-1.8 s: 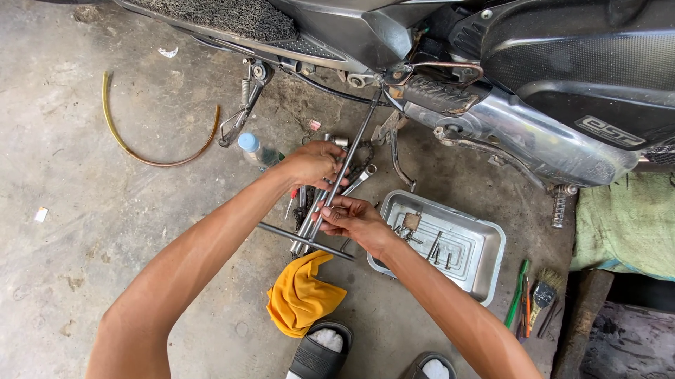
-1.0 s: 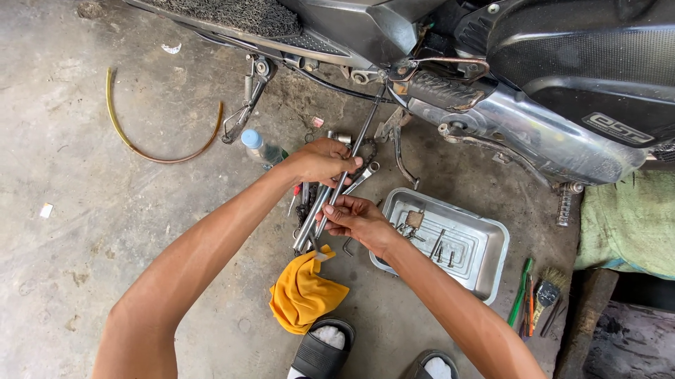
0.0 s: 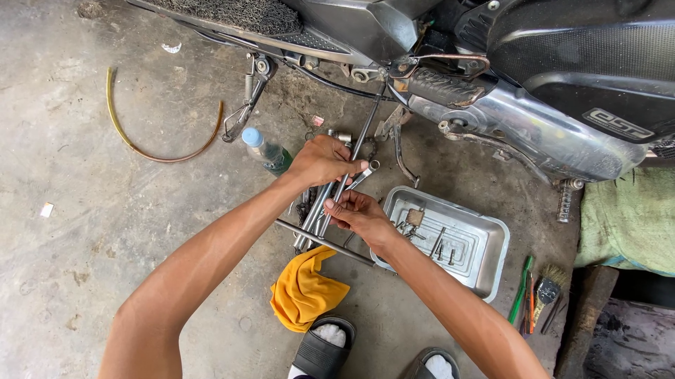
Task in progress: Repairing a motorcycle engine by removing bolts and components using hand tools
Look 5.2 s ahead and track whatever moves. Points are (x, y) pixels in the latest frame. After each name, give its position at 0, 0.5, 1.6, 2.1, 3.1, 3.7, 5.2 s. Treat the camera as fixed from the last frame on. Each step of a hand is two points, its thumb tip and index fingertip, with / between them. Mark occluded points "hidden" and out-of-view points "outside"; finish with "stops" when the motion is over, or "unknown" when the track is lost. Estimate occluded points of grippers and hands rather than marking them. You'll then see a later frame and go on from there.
right hand: (327, 202)/(332, 206) (330, 206)/(323, 198) (327, 205)/(323, 207) stops

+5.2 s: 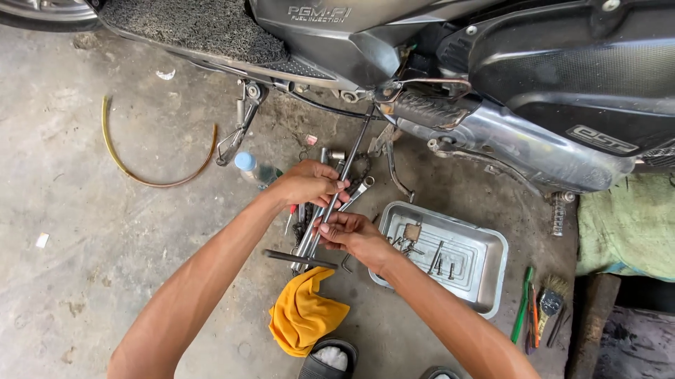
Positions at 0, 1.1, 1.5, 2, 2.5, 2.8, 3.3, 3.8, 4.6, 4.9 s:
left hand: (346, 185)/(342, 181) (350, 194)/(344, 189) (344, 192)/(338, 188) (341, 209)/(335, 198) (341, 197)/(335, 194) (349, 206)/(339, 198) (346, 197)/(335, 193) (342, 191)/(350, 192) (352, 208)/(347, 202) (343, 202)/(348, 196)
right hand: (321, 228)/(317, 226) (324, 220)/(320, 227) (323, 227)/(315, 225) (325, 221)/(318, 227) (327, 227)/(328, 229) (331, 216)/(323, 228) (320, 224)/(328, 229) (320, 233)/(311, 227) (319, 225)/(322, 230) (320, 237)/(316, 229)

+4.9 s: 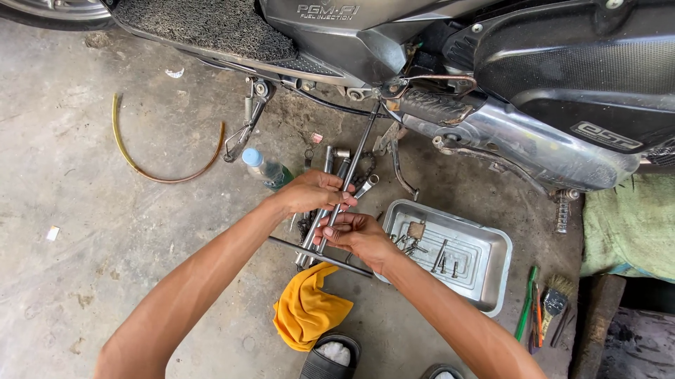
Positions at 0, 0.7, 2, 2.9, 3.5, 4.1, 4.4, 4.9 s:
left hand: (347, 197)/(353, 192) (351, 200)/(344, 192) (345, 201)/(351, 197) (358, 201)/(354, 203) (351, 200)/(341, 199) (344, 181)/(341, 191) (356, 195)/(347, 196) (353, 193)/(347, 195)
right hand: (324, 231)/(321, 224) (332, 224)/(324, 221) (335, 229)/(329, 227) (336, 221)/(325, 225) (331, 224)/(332, 230) (327, 225)/(333, 227) (326, 222)/(329, 226) (326, 231)/(331, 234)

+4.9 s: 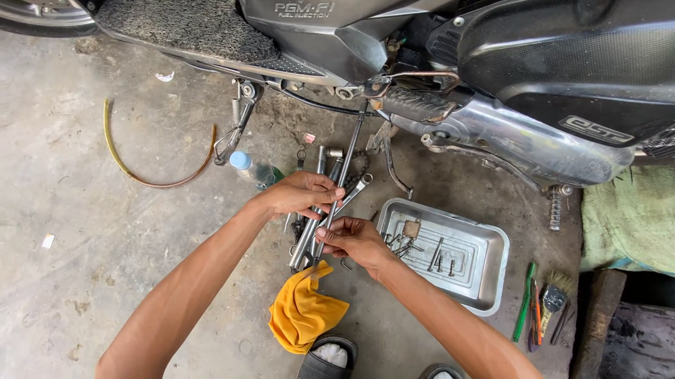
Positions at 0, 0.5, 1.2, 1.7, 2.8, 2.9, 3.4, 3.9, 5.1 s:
metal T-handle socket wrench: (336, 198) (332, 193) (336, 194) (333, 194) (335, 197) (335, 197) (337, 196) (342, 194) (382, 290)
left hand: (344, 194)/(339, 195) (334, 193)/(342, 193) (335, 210)/(328, 198) (333, 202)/(332, 194) (347, 205)/(341, 194) (347, 207)/(343, 196) (343, 163)/(343, 158) (363, 98)/(364, 101) (394, 203)/(395, 206)
right hand: (319, 233)/(324, 235) (318, 225)/(309, 224) (316, 224)/(319, 233) (318, 227)/(318, 228) (319, 226)/(323, 233) (319, 227)/(324, 235) (319, 225)/(320, 238) (320, 229)/(328, 241) (375, 316)/(372, 335)

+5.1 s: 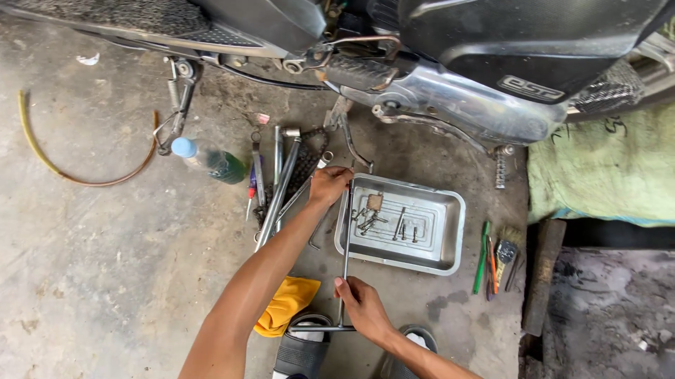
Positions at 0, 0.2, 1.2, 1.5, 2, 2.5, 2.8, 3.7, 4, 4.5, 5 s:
metal T-handle socket wrench: (346, 258) (375, 265) (363, 225) (359, 203) (357, 195) (350, 194) stops
left hand: (351, 172)/(352, 176) (370, 191)/(368, 191) (358, 156)/(368, 149) (358, 130)/(363, 118) (339, 111)/(350, 105) (344, 112)/(347, 111) (339, 112)/(341, 110) (335, 113)/(334, 109) (337, 111)/(338, 108) (344, 115)/(347, 114) (341, 117)/(345, 115)
right hand: (340, 282)/(339, 300) (369, 285)/(363, 304) (355, 251)/(353, 270) (357, 230)/(346, 252) (354, 223)/(345, 245) (350, 212)/(342, 234) stops

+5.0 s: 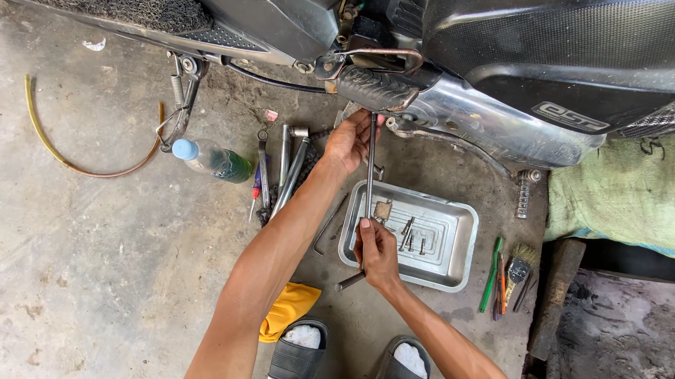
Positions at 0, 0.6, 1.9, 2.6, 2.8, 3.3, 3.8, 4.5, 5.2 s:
metal T-handle socket wrench: (369, 197) (359, 191) (351, 196) (357, 195) (356, 195) (356, 192) (354, 193) (358, 194) (360, 195)
left hand: (365, 112)/(369, 110) (295, 256)/(321, 221) (295, 229)/(291, 240) (308, 251)/(301, 240) (349, 278)/(338, 256) (337, 264)/(341, 254) (321, 255)/(333, 253) (345, 272)/(334, 256) (329, 216)/(311, 243)
right hand: (367, 221)/(358, 244) (356, 208)/(343, 232) (345, 264)/(342, 279) (346, 239)/(333, 242) (344, 238)/(334, 240) (344, 230)/(336, 226) (349, 216)/(337, 216) (355, 208)/(345, 202) (357, 198)/(352, 199)

